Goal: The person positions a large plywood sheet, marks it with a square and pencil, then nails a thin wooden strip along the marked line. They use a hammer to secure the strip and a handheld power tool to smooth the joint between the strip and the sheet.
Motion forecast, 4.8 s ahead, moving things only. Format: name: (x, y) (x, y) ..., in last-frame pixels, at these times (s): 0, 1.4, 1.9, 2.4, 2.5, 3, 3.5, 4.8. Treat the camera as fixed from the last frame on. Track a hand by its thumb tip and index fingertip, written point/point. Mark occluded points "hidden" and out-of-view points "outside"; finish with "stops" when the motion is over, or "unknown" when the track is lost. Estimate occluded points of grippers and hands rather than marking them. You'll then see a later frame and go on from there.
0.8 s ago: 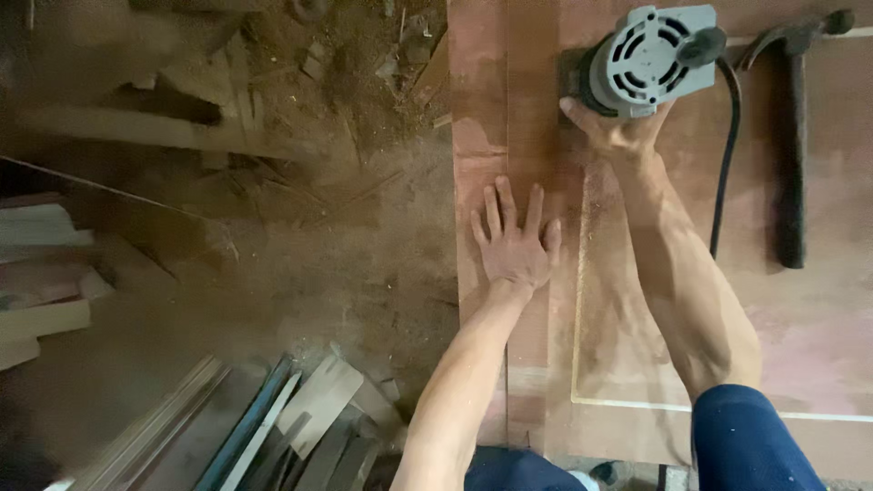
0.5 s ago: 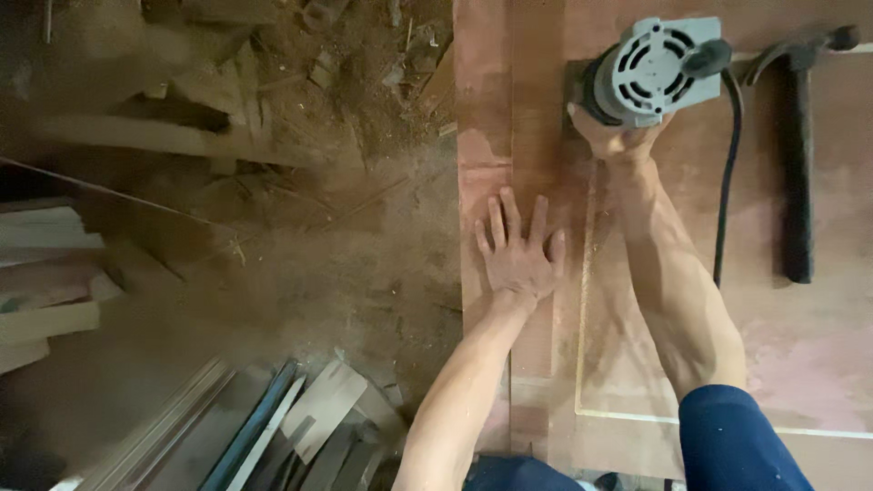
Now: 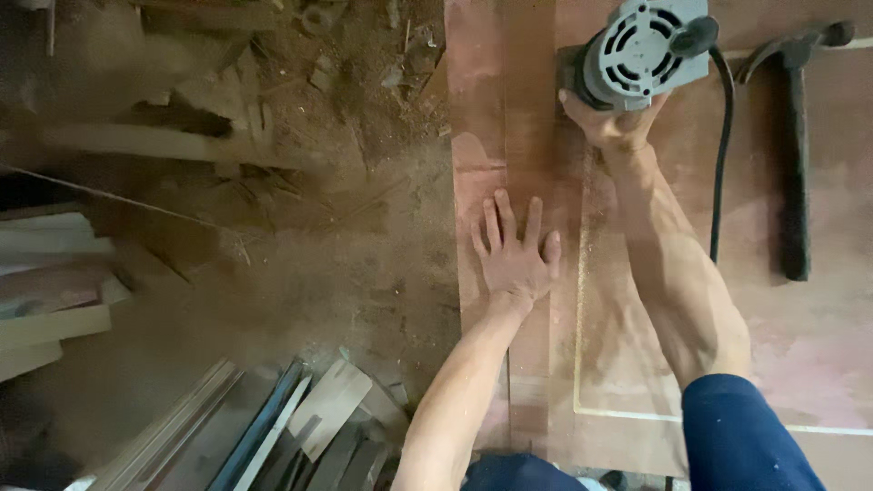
grey handheld electric trim router: (638, 60) (631, 79) (668, 140) (788, 412) (801, 421) (838, 338) (842, 363) (842, 363)
long thin wooden strip: (529, 194) (529, 194) (529, 194) (529, 194) (529, 194) (529, 194) (520, 310) (513, 288)
left hand: (554, 235)/(535, 199) (546, 180)/(539, 142) (541, 170)/(533, 135) outside/(856, 331) outside/(872, 338) (574, 436)/(511, 407) (549, 442)/(497, 415) (506, 409)/(488, 375)
right hand: (573, 101)/(634, 46) (567, 101)/(583, 77) (601, 179)/(640, 128) (729, 454)/(741, 426) (752, 465)/(764, 443) (832, 324)/(817, 314) (554, 454)/(562, 441) outside

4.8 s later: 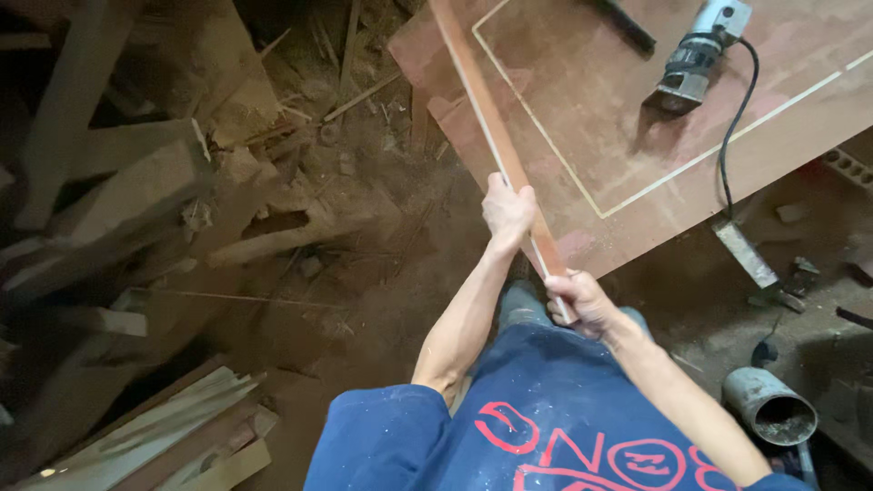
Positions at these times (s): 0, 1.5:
long thin wooden strip: (494, 136) outside
left hand: (524, 187)/(506, 182) outside
right hand: (532, 280)/(542, 272) outside

